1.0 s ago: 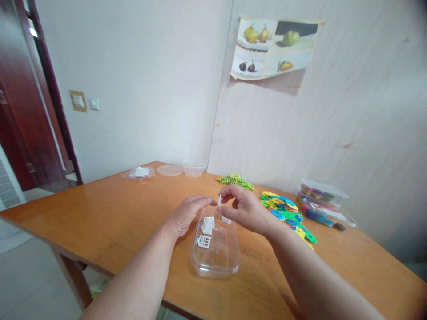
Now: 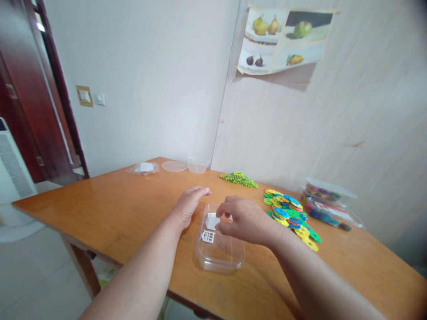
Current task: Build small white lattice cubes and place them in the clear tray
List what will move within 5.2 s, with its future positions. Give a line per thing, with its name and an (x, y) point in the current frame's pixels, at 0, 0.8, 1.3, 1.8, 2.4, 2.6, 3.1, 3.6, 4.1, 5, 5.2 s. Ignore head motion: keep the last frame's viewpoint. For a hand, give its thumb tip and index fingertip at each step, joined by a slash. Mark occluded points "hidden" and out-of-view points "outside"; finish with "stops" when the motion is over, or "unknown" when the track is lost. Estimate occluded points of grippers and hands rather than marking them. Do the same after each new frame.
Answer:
white lattice piece: (213, 221) (208, 235) (208, 235) (208, 235) (208, 235) (208, 235) (208, 235) hidden hidden hidden hidden
white lattice piece: hidden hidden (250, 212) (250, 212) (230, 193) (220, 197) (217, 200) (211, 223) (209, 234) stops
left hand: (209, 190)/(212, 194) (210, 192)/(212, 195) (211, 193)/(212, 196) (211, 193)/(213, 196) (216, 194)/(220, 199) (217, 196)/(222, 199) (216, 196)/(219, 196) (211, 190)/(213, 195) stops
right hand: (222, 225)/(219, 219) (228, 213)/(224, 208) (259, 218)/(248, 209) (254, 221)/(247, 212) (232, 201)/(231, 193) (223, 206)/(222, 199) (224, 205)/(222, 197) (218, 233)/(215, 226) (215, 238)/(213, 229) (257, 220)/(247, 210) (254, 222)/(246, 212)

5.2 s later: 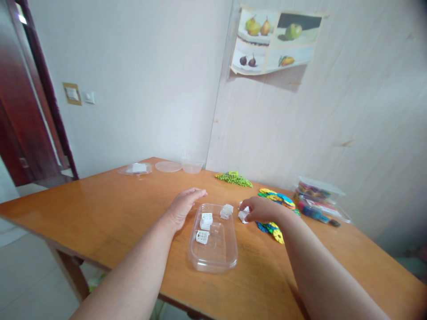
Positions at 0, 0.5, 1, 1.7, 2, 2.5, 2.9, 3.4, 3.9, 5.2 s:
white lattice piece: (244, 212) (241, 202) (214, 198) (212, 200) (212, 198) (211, 200) (205, 224) (203, 233) stops
left hand: (205, 192)/(207, 196) (206, 192)/(209, 196) (212, 197)/(216, 199) (211, 197)/(212, 202) (211, 195)/(212, 200) (209, 193)/(211, 198) (205, 190)/(205, 197) (206, 192)/(206, 198) (207, 193)/(207, 199) (205, 195)/(203, 203)
right hand: (248, 221)/(240, 212) (243, 209)/(241, 203) (217, 207)/(215, 198) (218, 204)/(215, 204) (218, 198)/(221, 208) (215, 206)/(217, 199) (213, 236)/(209, 227) (210, 239)/(207, 228) (207, 239)/(209, 234) (250, 216)/(243, 209)

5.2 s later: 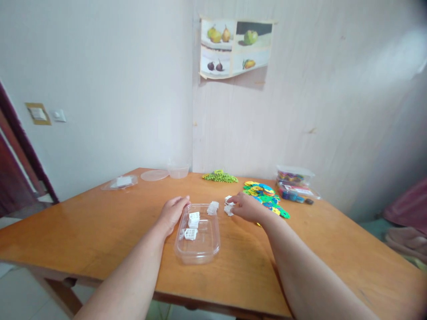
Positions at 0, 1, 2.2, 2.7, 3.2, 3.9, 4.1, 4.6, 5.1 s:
white lattice piece: (229, 208) (216, 192) (191, 198) (193, 199) (194, 200) (190, 231) stops
right hand: (234, 209)/(228, 204) (217, 195)/(214, 193) (196, 199)/(193, 191) (198, 200)/(199, 206) (196, 205)/(199, 198) (196, 233)/(195, 226) (193, 236)/(195, 227) (207, 204)/(206, 204) (203, 221)/(203, 218)

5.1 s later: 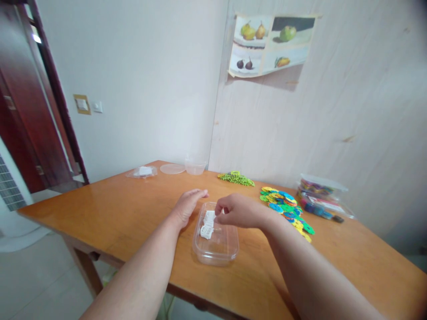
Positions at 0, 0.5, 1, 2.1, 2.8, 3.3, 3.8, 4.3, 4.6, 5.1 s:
white lattice piece: hidden hidden hidden (245, 212) (229, 196) (212, 200) (210, 200) (212, 212) (207, 228) (206, 230)
right hand: (221, 220)/(220, 217) (208, 237)/(219, 228) (212, 235)/(217, 228) (250, 217)/(244, 209) (230, 203)/(230, 197) (215, 205)/(214, 198) (214, 206)/(215, 199) (218, 216)/(217, 209) (214, 233)/(211, 224) (227, 206)/(225, 204)

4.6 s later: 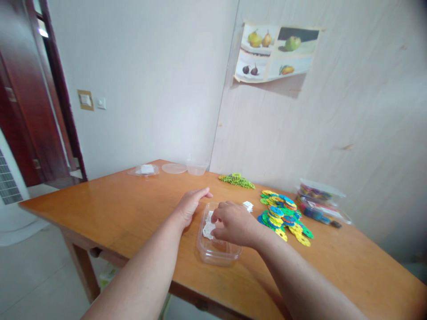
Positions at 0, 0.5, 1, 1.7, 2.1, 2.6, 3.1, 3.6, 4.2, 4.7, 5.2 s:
white lattice piece: hidden hidden (247, 214) (246, 205) (213, 219) (209, 229) stops
right hand: (216, 233)/(214, 224) (230, 206)/(228, 205) (253, 219)/(246, 211) (249, 212)/(245, 205) (219, 227)/(217, 221) (213, 234)/(211, 226) (254, 212)/(248, 208) (250, 221)/(244, 214) (250, 221)/(246, 214) stops

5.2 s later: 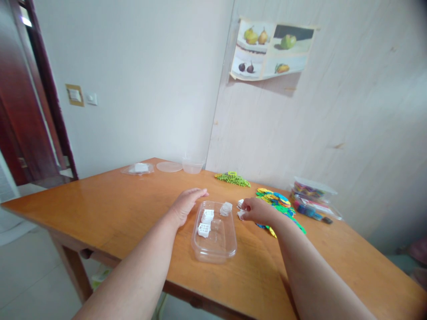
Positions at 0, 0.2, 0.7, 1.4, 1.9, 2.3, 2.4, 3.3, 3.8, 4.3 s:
white lattice piece: (241, 212) (241, 208) (216, 199) (211, 199) (212, 198) (212, 202) (210, 213) (204, 229) stops
left hand: (206, 191)/(208, 196) (206, 191)/(209, 195) (210, 193)/(214, 198) (210, 194)/(212, 200) (211, 194)/(212, 197) (208, 190)/(209, 196) (207, 189)/(208, 195) (204, 187)/(206, 196) (201, 186)/(203, 197) (203, 181)/(206, 193)
right hand: (244, 218)/(243, 211) (241, 210)/(241, 205) (218, 205)/(218, 198) (217, 203)/(213, 202) (216, 202)/(217, 198) (216, 210)/(215, 202) (216, 218)/(214, 210) (231, 205)/(229, 204) (247, 214)/(248, 212) (247, 220)/(248, 215)

